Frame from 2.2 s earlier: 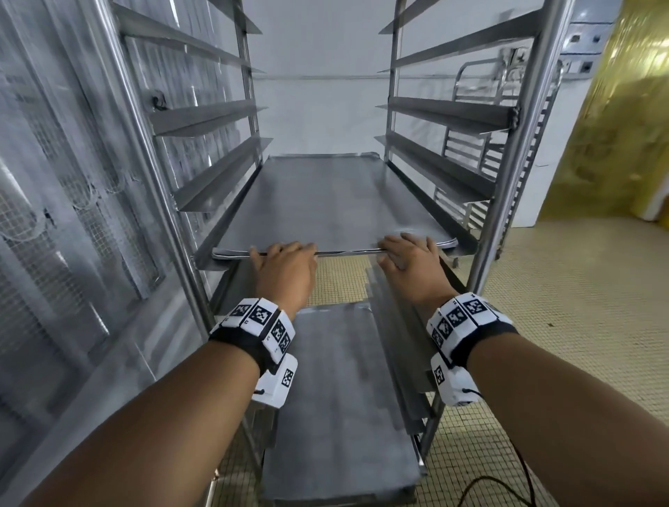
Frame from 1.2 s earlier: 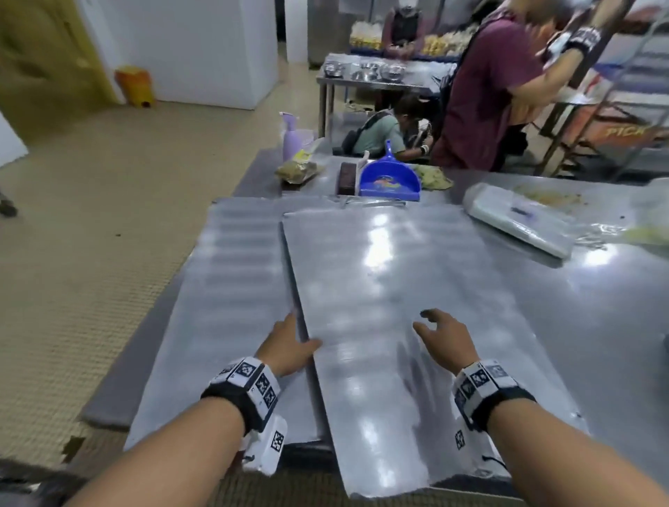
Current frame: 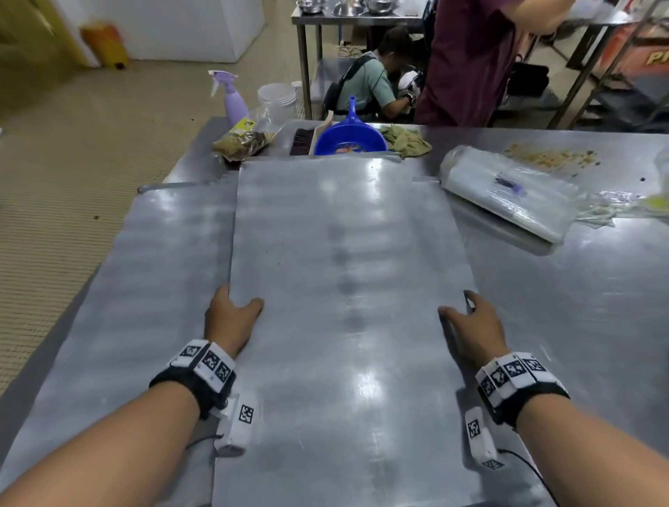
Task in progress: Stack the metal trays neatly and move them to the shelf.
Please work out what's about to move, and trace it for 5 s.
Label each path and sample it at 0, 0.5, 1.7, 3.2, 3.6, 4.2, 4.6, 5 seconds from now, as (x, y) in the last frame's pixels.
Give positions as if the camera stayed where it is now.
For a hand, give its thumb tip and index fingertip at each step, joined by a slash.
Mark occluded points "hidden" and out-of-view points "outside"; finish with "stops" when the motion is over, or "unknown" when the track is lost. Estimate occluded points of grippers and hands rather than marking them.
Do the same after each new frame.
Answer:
stack of flat metal trays: (345, 314) (375, 307) (367, 327) (396, 360) (395, 358) (388, 387) (393, 398) (426, 442)
left hand: (260, 298)/(247, 286) (301, 290)/(288, 274) (266, 353)/(263, 343) outside/(278, 485) outside outside outside/(248, 498) outside
right hand: (442, 308)/(465, 292) (466, 310)/(476, 299) (473, 337)/(475, 329) (507, 480)/(515, 439) (507, 478)/(528, 451) outside/(544, 473) outside outside

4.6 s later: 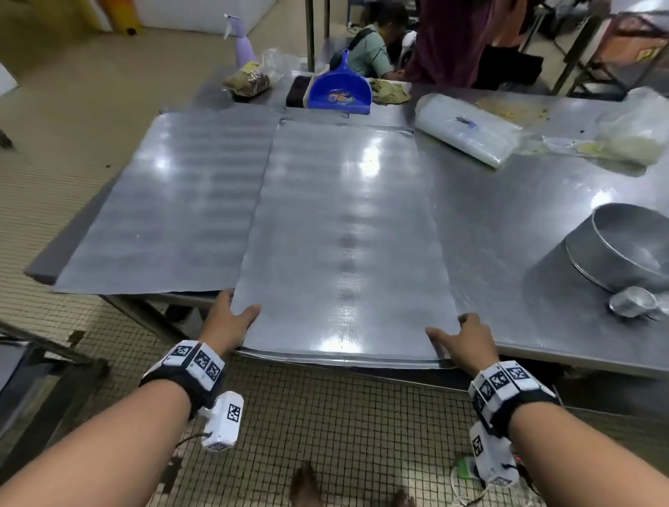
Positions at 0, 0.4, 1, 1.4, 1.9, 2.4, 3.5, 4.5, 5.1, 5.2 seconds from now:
stack of flat metal trays: (347, 230) (366, 253) (410, 293) (401, 287) (413, 291) (349, 211) outside outside outside outside
left hand: (259, 306)/(241, 293) (281, 341)/(266, 318) (317, 378)/(297, 358) (307, 343)/(301, 341) (309, 340)/(299, 348) (211, 313)/(211, 336) unknown
right hand: (427, 330)/(461, 319) (458, 353)/(487, 337) (511, 374)/(504, 370) (516, 344)/(504, 349) (524, 336)/(518, 339) (482, 239)/(480, 244) outside outside outside outside

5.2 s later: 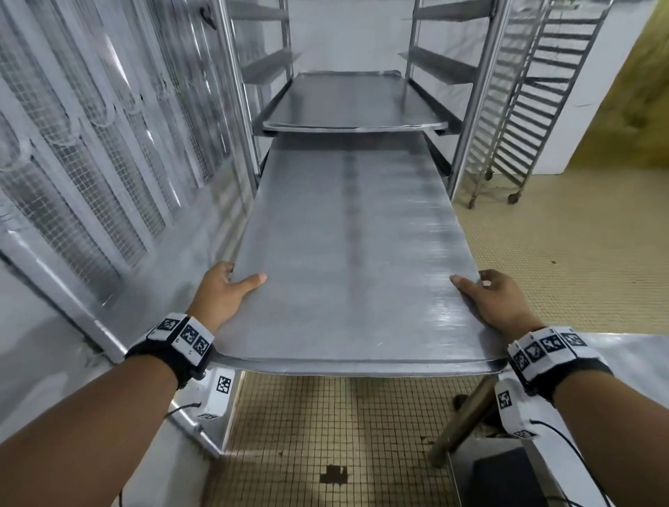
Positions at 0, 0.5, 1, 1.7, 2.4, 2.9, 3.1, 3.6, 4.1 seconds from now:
stack of flat metal trays: (355, 238) (357, 203) (352, 183) (355, 178) (350, 167) (349, 163) (350, 161) (350, 152) (353, 150)
left hand: (266, 273)/(247, 272) (280, 231)/(267, 230) (283, 196)/(270, 206) (318, 207)/(302, 188) (342, 226)/(335, 226) (337, 213)/(333, 215) (338, 207)/(334, 210) (340, 189)/(337, 193) (341, 178)/(338, 184)
right hand: (455, 275)/(469, 281) (440, 224)/(450, 232) (429, 197)/(440, 207) (403, 198)/(417, 192) (369, 227)/(370, 223) (379, 216)/(379, 211) (378, 209)/(378, 205) (378, 191)/(377, 188) (378, 181)/(377, 178)

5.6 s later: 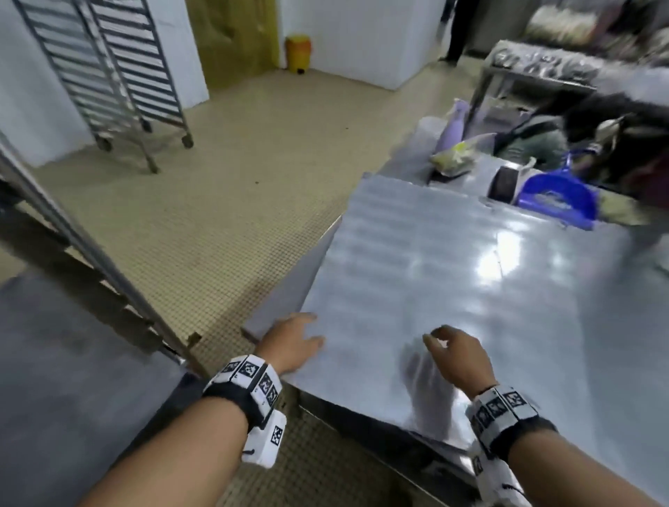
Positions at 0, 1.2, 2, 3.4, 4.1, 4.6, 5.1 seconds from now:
stack of flat metal trays: (439, 298) (431, 297) (479, 303) (519, 332) (535, 355) (509, 342) (513, 359)
left hand: (322, 336)/(313, 313) (353, 289)/(347, 278) (403, 290)/(388, 284) (448, 408)/(433, 382) (463, 490)/(450, 471) (396, 404)/(366, 374) (395, 432)/(365, 397)
right hand: (425, 336)/(430, 338) (507, 333)/(535, 333) (557, 349)/(575, 362) (537, 448)/(544, 446) outside (585, 492)/outside outside

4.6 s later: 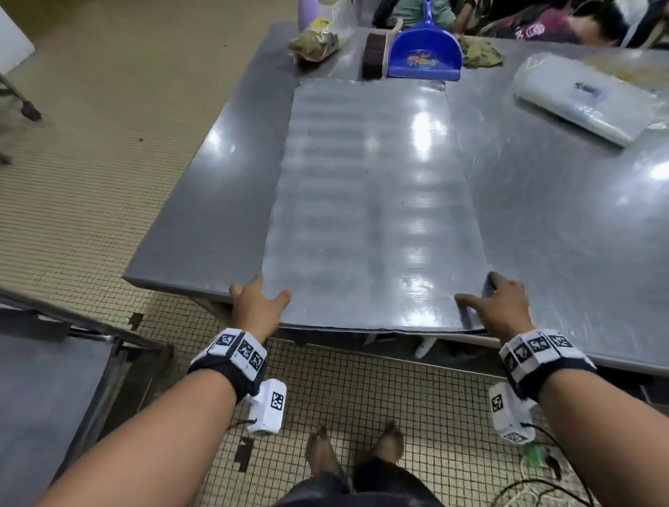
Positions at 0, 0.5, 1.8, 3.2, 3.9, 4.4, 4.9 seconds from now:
stack of flat metal trays: (373, 199) (378, 212) (400, 273) (457, 277) (226, 160) outside outside
left hand: (289, 289)/(260, 275) (293, 311)/(264, 294) (294, 345)/(279, 335) (361, 367)/(349, 367) (43, 414)/(38, 419) unknown
right hand: (453, 296)/(481, 297) (464, 315)/(492, 305) (521, 366)/(516, 370) (587, 284)/(568, 281) (433, 138)/(424, 138) (326, 113)/(296, 99) (316, 331)/(302, 312)

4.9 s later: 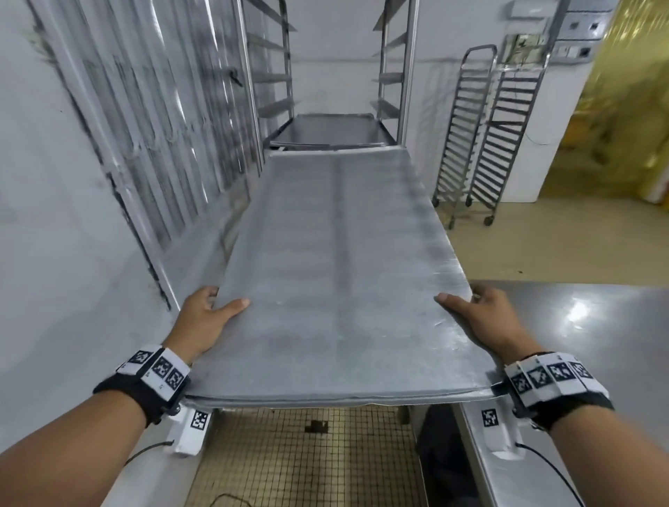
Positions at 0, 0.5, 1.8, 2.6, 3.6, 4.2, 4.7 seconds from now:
stack of flat metal trays: (341, 267) (333, 285) (325, 227) (328, 214) (328, 205) (324, 200) (325, 199)
left hand: (247, 298)/(238, 293) (250, 310)/(241, 307) (274, 240)/(264, 244) (281, 219)/(277, 221) (288, 227)/(277, 220) (313, 239)/(313, 243) (301, 234)/(296, 231)
right hand: (440, 295)/(445, 296) (422, 310)/(429, 313) (377, 240)/(390, 244) (374, 216)/(381, 221) (370, 221)/(386, 220) (337, 239)/(338, 238) (356, 231)/(361, 230)

